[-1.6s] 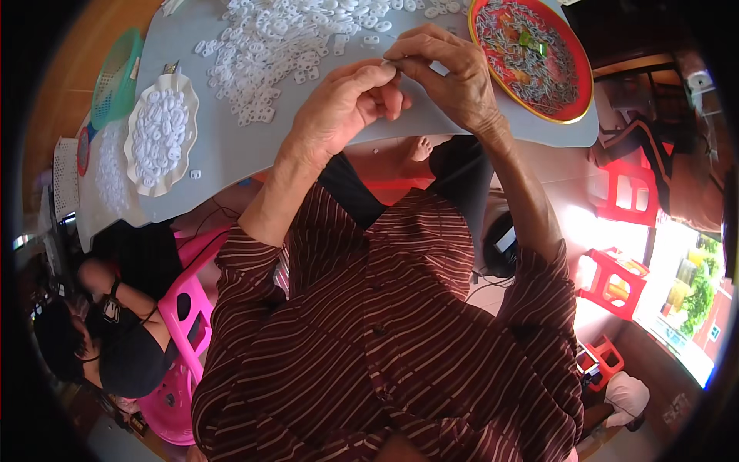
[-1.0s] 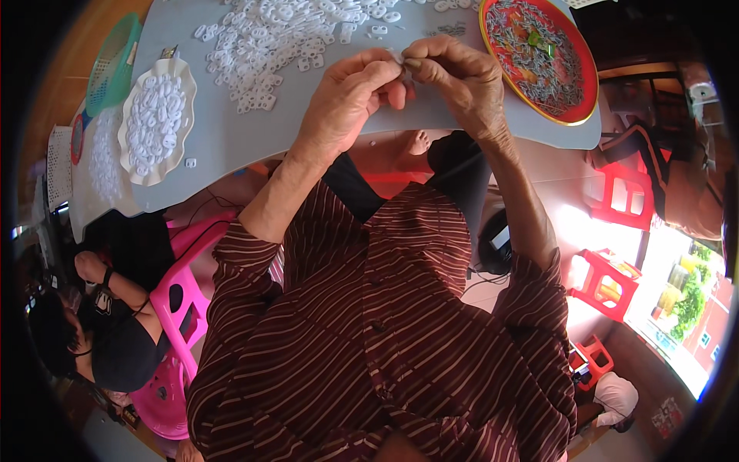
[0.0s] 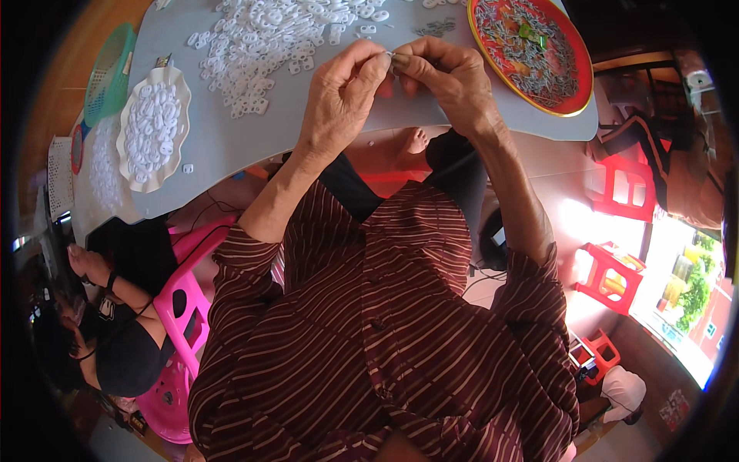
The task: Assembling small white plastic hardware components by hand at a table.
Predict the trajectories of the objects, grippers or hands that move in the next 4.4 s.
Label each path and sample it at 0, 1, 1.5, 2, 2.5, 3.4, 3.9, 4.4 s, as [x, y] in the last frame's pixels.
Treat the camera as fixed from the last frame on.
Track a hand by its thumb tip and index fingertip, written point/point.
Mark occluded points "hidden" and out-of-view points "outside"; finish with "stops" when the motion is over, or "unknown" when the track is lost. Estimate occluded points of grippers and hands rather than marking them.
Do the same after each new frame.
white plastic buckle base: [388, 57] [386, 71] stops
left hand: [386, 57]/[384, 63] [382, 72]/[384, 76] [385, 73]/[387, 78] [383, 70]/[383, 76] [380, 70]/[383, 74] [378, 66]/[379, 72] [379, 69]/[381, 69] [384, 71]/[385, 73]
right hand: [401, 60]/[392, 60] [438, 13]/[444, 15] [448, 34]/[446, 31] [426, 52]/[425, 42] [414, 63]/[399, 59] [396, 57]/[396, 42] [395, 59]/[396, 45] [392, 58]/[394, 65]

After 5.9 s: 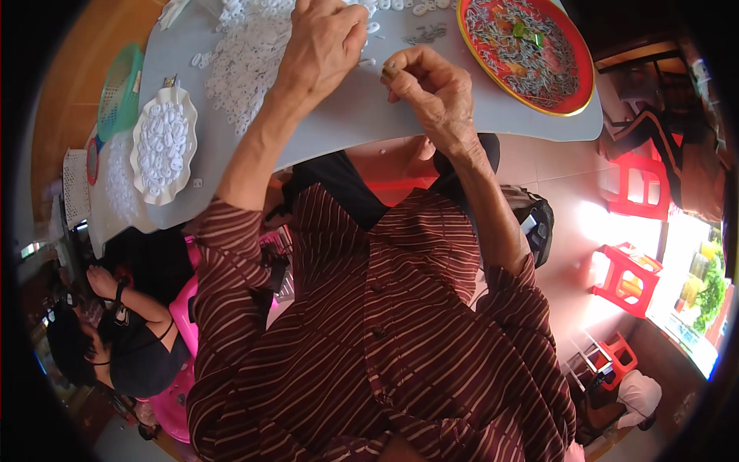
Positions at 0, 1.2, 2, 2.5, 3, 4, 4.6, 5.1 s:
white plastic buckle base: [386, 77] [395, 62] [384, 69] [387, 71] [389, 75] hidden hidden hidden
white plastic cover with holes: hidden [382, 47] [385, 64] [388, 68] [390, 73] hidden hidden hidden
left hand: [359, 28]/[364, 16] [378, 41]/[372, 53] [375, 51]/[376, 57] [379, 59]/[376, 60] [378, 63]/[379, 66] [373, 92]/[369, 122] [361, 79]/[370, 113] [354, 75]/[368, 107]
right hand: [389, 74]/[388, 74] [390, 68]/[398, 48] [379, 80]/[385, 54] [375, 83]/[389, 63] [381, 81]/[388, 68] outside [372, 22]/[368, 16] [364, 34]/[368, 28]

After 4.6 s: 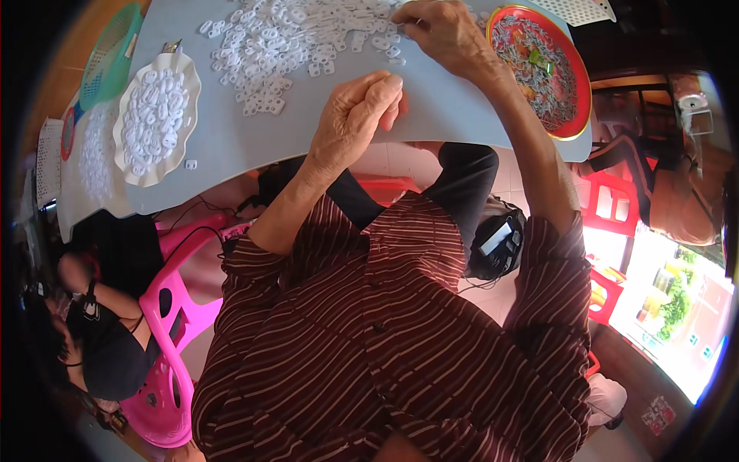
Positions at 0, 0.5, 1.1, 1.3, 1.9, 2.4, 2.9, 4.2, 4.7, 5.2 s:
white plastic buckle base: hidden hidden [398, 62] [402, 62] [406, 73] [411, 84] stops
left hand: [396, 78]/[394, 113] [390, 73]/[394, 106] [385, 50]/[398, 70] [390, 51]/[402, 54] [402, 72]/[408, 70] [409, 82]/[409, 87] [412, 82]/[409, 86] [401, 76]/[407, 75] [403, 77]/[407, 83] [405, 79]/[407, 85]
right hand: [406, 23]/[401, 16] [396, 33]/[399, 28] [414, 56]/[414, 40] [424, 63]/[426, 45] [428, 66]/[429, 58] [456, 30]/[465, 31] [448, 35]/[448, 27] [428, 77]/[419, 64] [452, 30]/[446, 17] [446, 16]/[441, 9]

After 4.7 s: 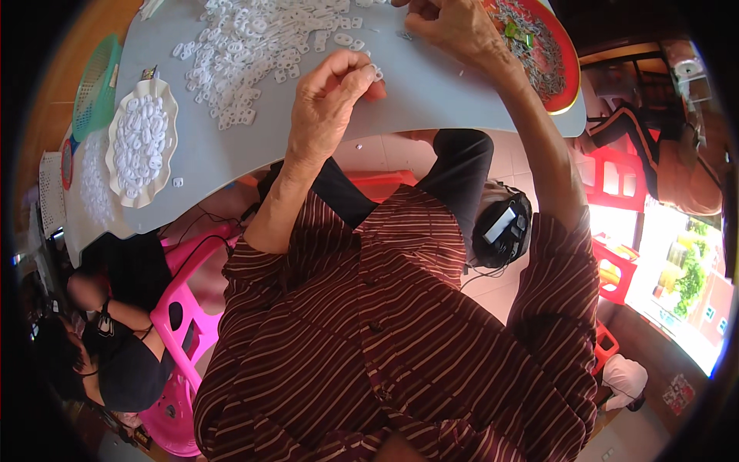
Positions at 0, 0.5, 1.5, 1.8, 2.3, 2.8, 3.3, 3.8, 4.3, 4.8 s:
left hand: [369, 69]/[375, 74] [371, 71]/[375, 77] [377, 75]/[380, 80] [376, 77]/[380, 82] [375, 76]/[379, 81] [376, 75]/[379, 78] [373, 73]/[379, 66] [376, 71]/[380, 68] [381, 74]/[380, 77] [384, 75]/[384, 77]
right hand: [417, 14]/[410, 2] [410, 0]/outside [380, 12]/[372, 7] [378, 11]/[373, 10] [368, 16]/[371, 14] [384, 24]/[383, 19] [394, 63]/[387, 61] [394, 61]/[391, 42] [399, 65]/[392, 57] [393, 62]/[393, 66]

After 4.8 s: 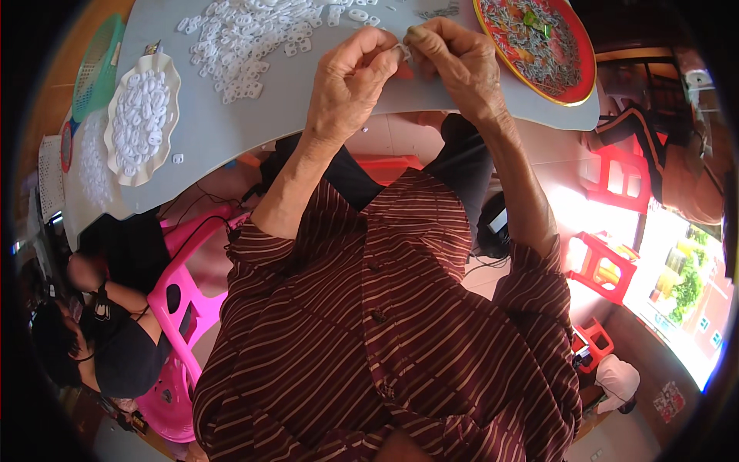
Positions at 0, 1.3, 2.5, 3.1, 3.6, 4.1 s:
white plastic buckle base: [403, 52] [386, 40] [407, 39] [407, 40] [404, 39] [401, 44]
white plastic cover with holes: hidden hidden [391, 23] [403, 33] [405, 34] [402, 41]
left hand: [397, 53]/[397, 55] [386, 46]/[389, 46] [376, 18]/[384, 18] [390, 25]/[392, 18] [399, 25]/[394, 29] [399, 28]/[390, 35]
right hand: [407, 40]/[406, 45] [399, 40]/[395, 45] [404, 46]/[412, 21] [402, 50]/[409, 25] [401, 50]/[409, 25] [392, 58]/[403, 29]

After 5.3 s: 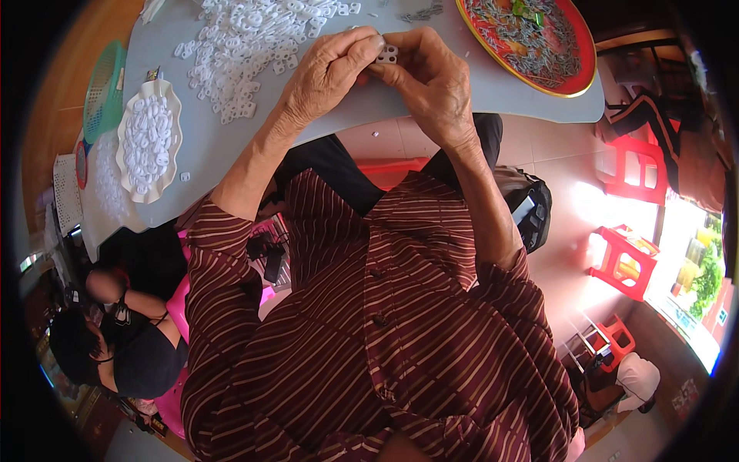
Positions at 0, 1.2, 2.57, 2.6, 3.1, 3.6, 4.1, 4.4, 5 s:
white plastic buckle base: hidden hidden hidden hidden hidden [359, 5] [355, 35] [366, 39] [356, 48]
left hand: [378, 44]/[372, 47] [377, 44]/[375, 53] [383, 54]/[386, 69] [383, 54]/[386, 69] [389, 65]/[389, 78] [377, 56]/[385, 65] [356, 42]/[365, 48] [357, 37]/[363, 35] [338, 46]/[348, 51]
right hand: [372, 70]/[388, 48] [383, 63]/[388, 47] [462, 37]/[456, 34] [461, 38]/[455, 36] unknown

